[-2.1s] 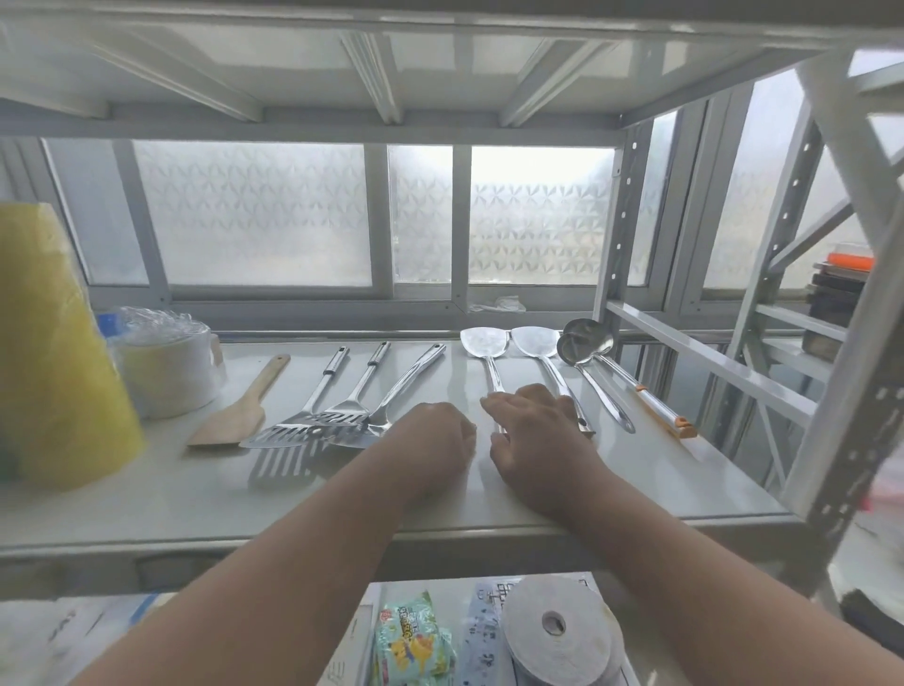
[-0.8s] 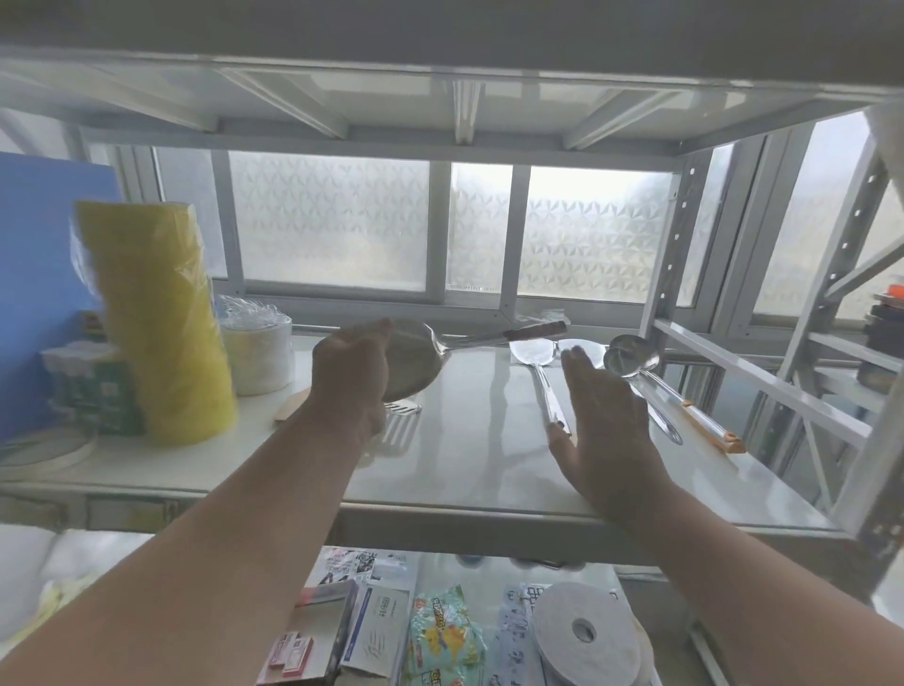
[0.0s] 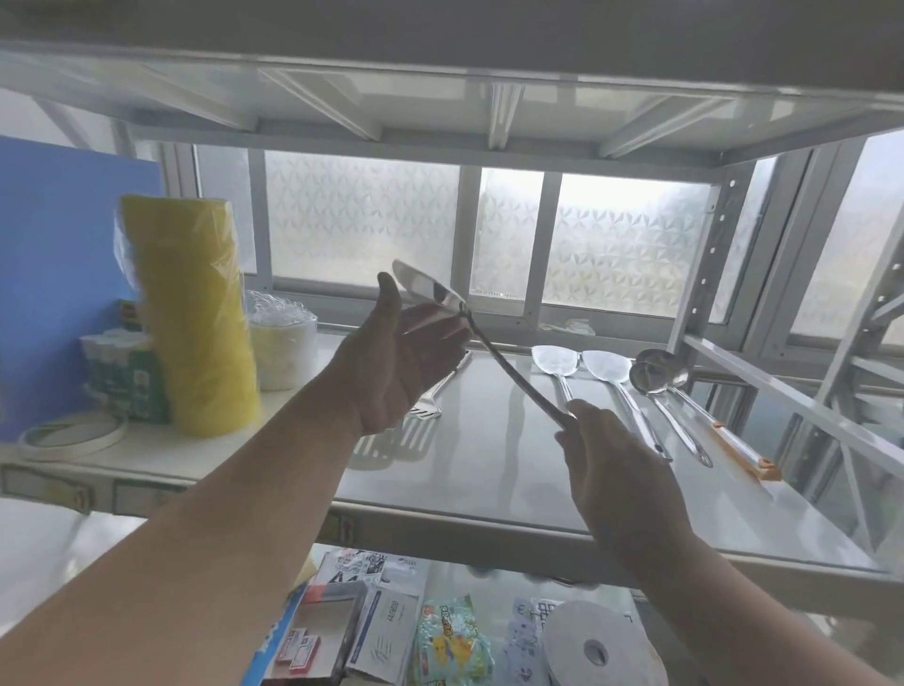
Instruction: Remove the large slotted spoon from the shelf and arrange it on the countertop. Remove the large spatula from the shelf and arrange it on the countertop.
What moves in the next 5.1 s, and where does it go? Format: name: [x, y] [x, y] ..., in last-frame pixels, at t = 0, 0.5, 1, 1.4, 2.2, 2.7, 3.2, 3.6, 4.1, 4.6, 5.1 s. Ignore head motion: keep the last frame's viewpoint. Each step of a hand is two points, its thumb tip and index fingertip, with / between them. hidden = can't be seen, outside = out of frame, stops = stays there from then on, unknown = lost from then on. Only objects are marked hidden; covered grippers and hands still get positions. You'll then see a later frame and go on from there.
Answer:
solid steel spatula: [489, 347] [517, 351] [510, 399] [506, 399] [504, 400] [508, 392] [512, 369] [513, 362] [515, 361] [514, 363] [512, 369]
left hand: [395, 277]/[448, 318] [523, 395]/[521, 387] [523, 425]/[508, 427] [509, 415]/[507, 418] [503, 415]/[501, 436] [506, 410]/[497, 425] [512, 399]/[497, 404] [509, 395]/[498, 396] [511, 392]/[498, 396] [511, 388]/[499, 398] [506, 386]/[499, 399]
right hand: [566, 439]/[573, 419] [537, 432]/[522, 409] [512, 449]/[506, 438] [495, 460]/[497, 443] [487, 483]/[487, 461] [490, 468]/[501, 461] [494, 450]/[508, 453] [493, 443]/[510, 448] [494, 434]/[509, 442] stops

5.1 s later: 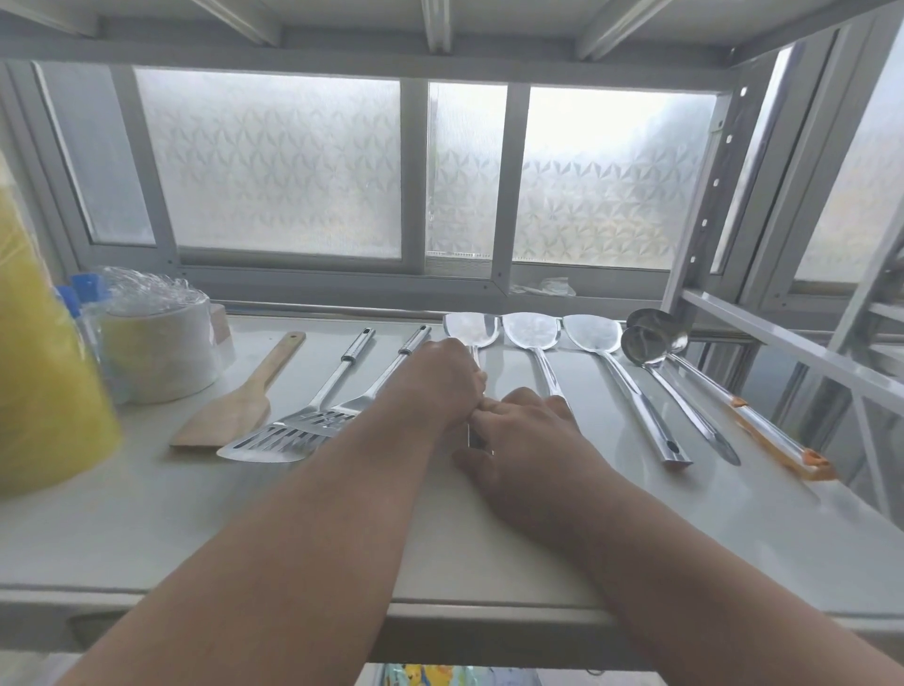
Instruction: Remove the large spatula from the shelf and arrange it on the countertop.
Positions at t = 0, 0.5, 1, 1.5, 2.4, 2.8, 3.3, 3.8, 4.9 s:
solid steel spatula: [475, 354] [476, 356] [475, 357] [475, 357] [476, 357] [476, 358] [475, 362] [475, 372] [475, 372]
steel slotted turner: [376, 388] [376, 388] [376, 388] [376, 388] [376, 388] [376, 388] [376, 388] [376, 388] [452, 361]
left hand: [471, 372]/[461, 392] [474, 374]/[465, 399] [469, 376]/[460, 392] [477, 372]/[467, 393] [475, 372]/[466, 396] [476, 372]/[468, 397] [469, 364]/[455, 392] [397, 417]/[381, 409] [343, 350]/[361, 350]
right hand: [458, 441]/[477, 451] [459, 443]/[476, 453] [458, 442]/[477, 448] [459, 442]/[475, 450] [463, 440]/[477, 450] [464, 443]/[478, 451] [460, 442]/[473, 432] [426, 454]/[444, 413] [582, 423]/[577, 356]

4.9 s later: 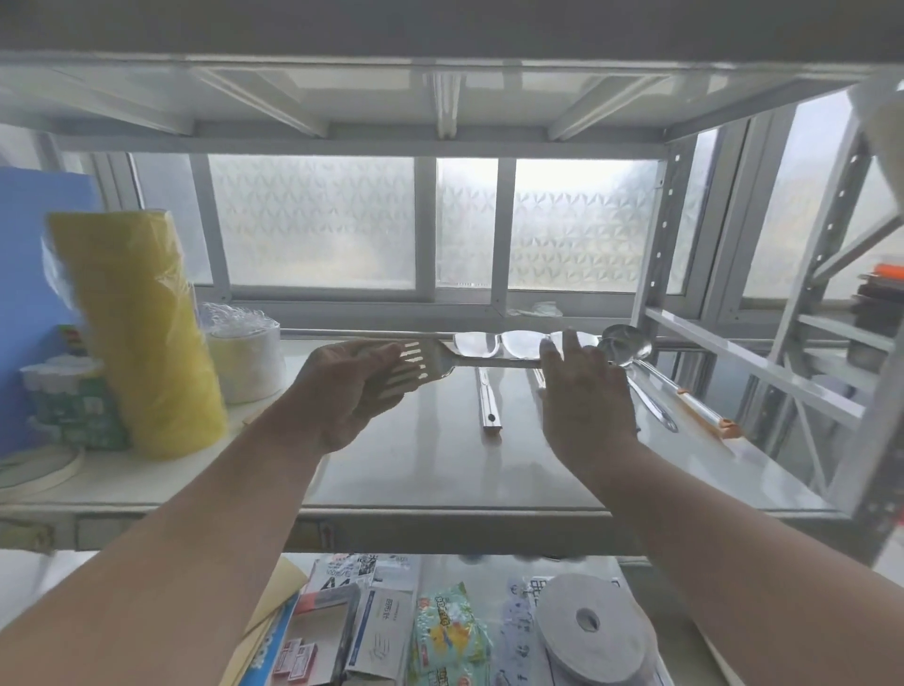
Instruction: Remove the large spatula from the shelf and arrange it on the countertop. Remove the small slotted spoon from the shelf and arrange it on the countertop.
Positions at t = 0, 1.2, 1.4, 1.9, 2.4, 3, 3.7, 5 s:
steel slotted turner: [466, 361] [425, 377] [426, 387] [408, 390] [408, 396] [424, 373] [429, 367] [430, 367]
left hand: [396, 352]/[407, 352] [424, 417]/[432, 413] [422, 420]/[436, 416] [406, 418]/[432, 420] [400, 424]/[409, 439] [411, 402]/[408, 404] [423, 389]/[412, 400] [429, 378]/[421, 394]
right hand: [559, 402]/[554, 355] [426, 401]/[434, 403] [428, 415]/[426, 403] [412, 442]/[407, 412] [384, 462]/[386, 455] [418, 425]/[416, 433] [434, 415]/[433, 428] [421, 405]/[428, 418]

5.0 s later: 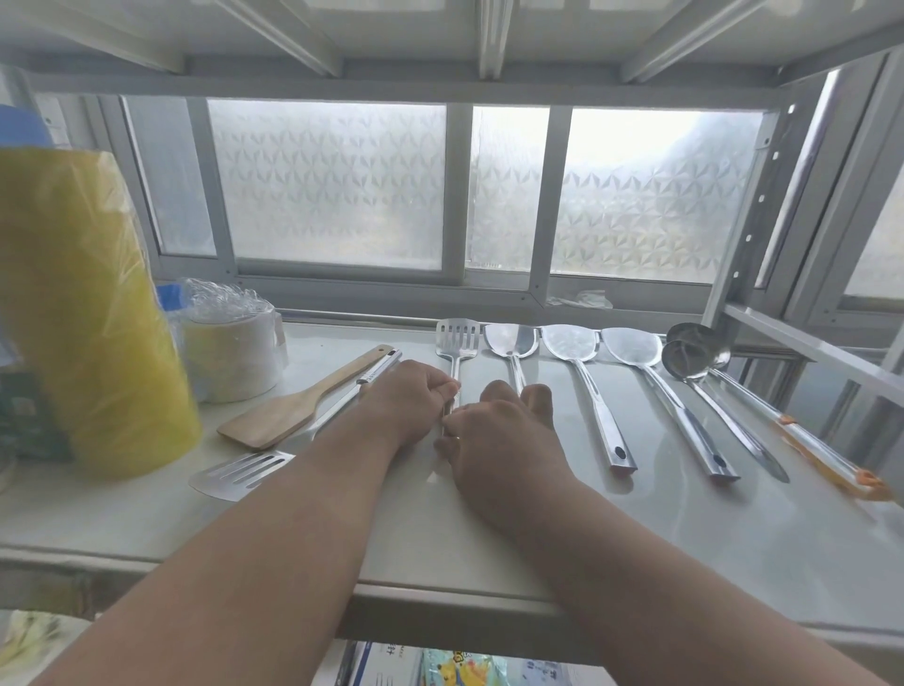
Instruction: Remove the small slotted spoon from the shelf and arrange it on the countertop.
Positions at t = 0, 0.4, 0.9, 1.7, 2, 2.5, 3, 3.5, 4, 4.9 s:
steel slotted spatula: [311, 430] [311, 430] [311, 430] [311, 430] [311, 430] [311, 430] [302, 434] [352, 437] [347, 411] [485, 397]
left hand: [453, 383]/[442, 401] [452, 384]/[454, 394] [453, 382]/[461, 391] [455, 382]/[463, 385] [454, 383]/[461, 391] [439, 378]/[451, 380] [342, 471]/[300, 462] [346, 462]/[326, 449] [337, 457]/[348, 433] [414, 387]/[441, 384]
right hand: [441, 426]/[449, 442] [444, 423]/[452, 442] [445, 424]/[454, 447] [445, 424]/[451, 443] [446, 422]/[453, 441] [447, 422]/[459, 443] [442, 452]/[449, 460] [477, 466]/[466, 463] [484, 466]/[478, 464] [581, 416]/[580, 344]

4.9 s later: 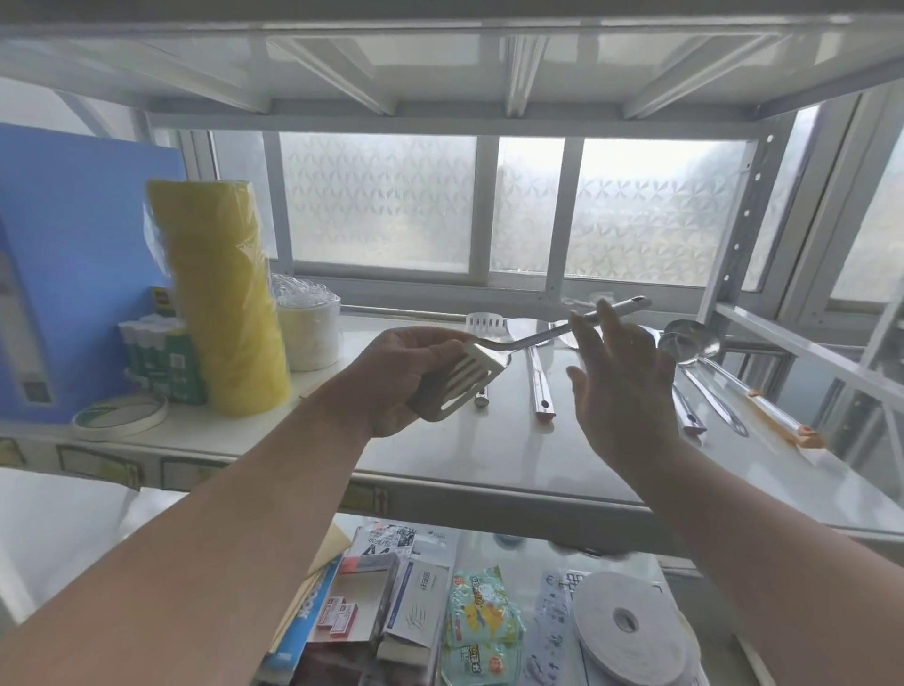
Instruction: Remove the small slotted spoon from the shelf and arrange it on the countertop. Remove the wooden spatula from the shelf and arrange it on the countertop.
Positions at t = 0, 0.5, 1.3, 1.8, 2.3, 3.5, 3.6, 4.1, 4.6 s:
steel slotted spatula: [511, 345] [504, 341] [429, 377] [433, 368] [438, 367] [437, 346] stops
left hand: [460, 347]/[479, 345] [386, 313]/[444, 365] [441, 383]/[428, 380] [436, 374]/[427, 373] [437, 375]/[442, 384] [439, 345]/[447, 345] [438, 348]/[445, 355] [434, 349]/[445, 354] [435, 348]/[440, 366]
right hand: [581, 377]/[580, 322] [578, 375]/[580, 382] [428, 431]/[408, 402] [417, 442]/[429, 448] [423, 433]/[423, 430] [428, 398]/[424, 407] [427, 396]/[420, 403] [434, 392]/[418, 391] [436, 387]/[423, 390]

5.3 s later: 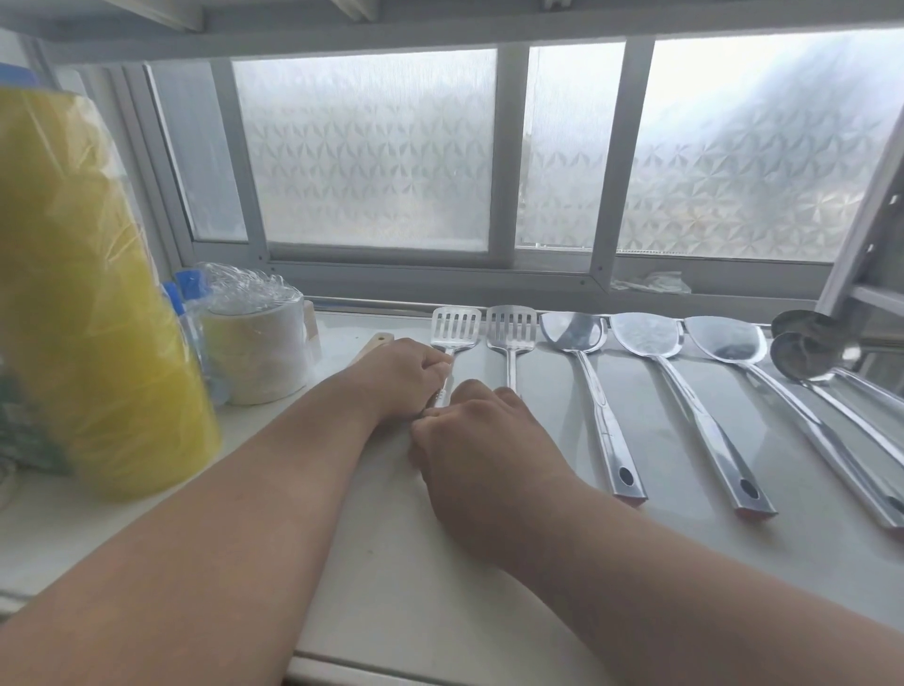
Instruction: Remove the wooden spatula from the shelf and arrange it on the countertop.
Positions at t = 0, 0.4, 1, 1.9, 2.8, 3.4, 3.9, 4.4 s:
wooden spatula: [370, 348] [370, 348] [362, 359] [347, 377] [369, 327] [425, 376] [334, 418] [327, 473]
left hand: [441, 362]/[427, 390] [441, 362]/[438, 385] [450, 352]/[451, 346] [361, 411]/[346, 376] [305, 389]/[287, 374] [362, 342]/[349, 333] [361, 452]/[348, 452] [345, 446]/[339, 460]
right hand: [436, 447]/[418, 456] [405, 438]/[420, 452] [419, 413]/[419, 404] [411, 440]/[416, 423] [518, 439]/[519, 352] [544, 460]/[557, 524] [330, 486]/[344, 462] [296, 598]/[298, 597]

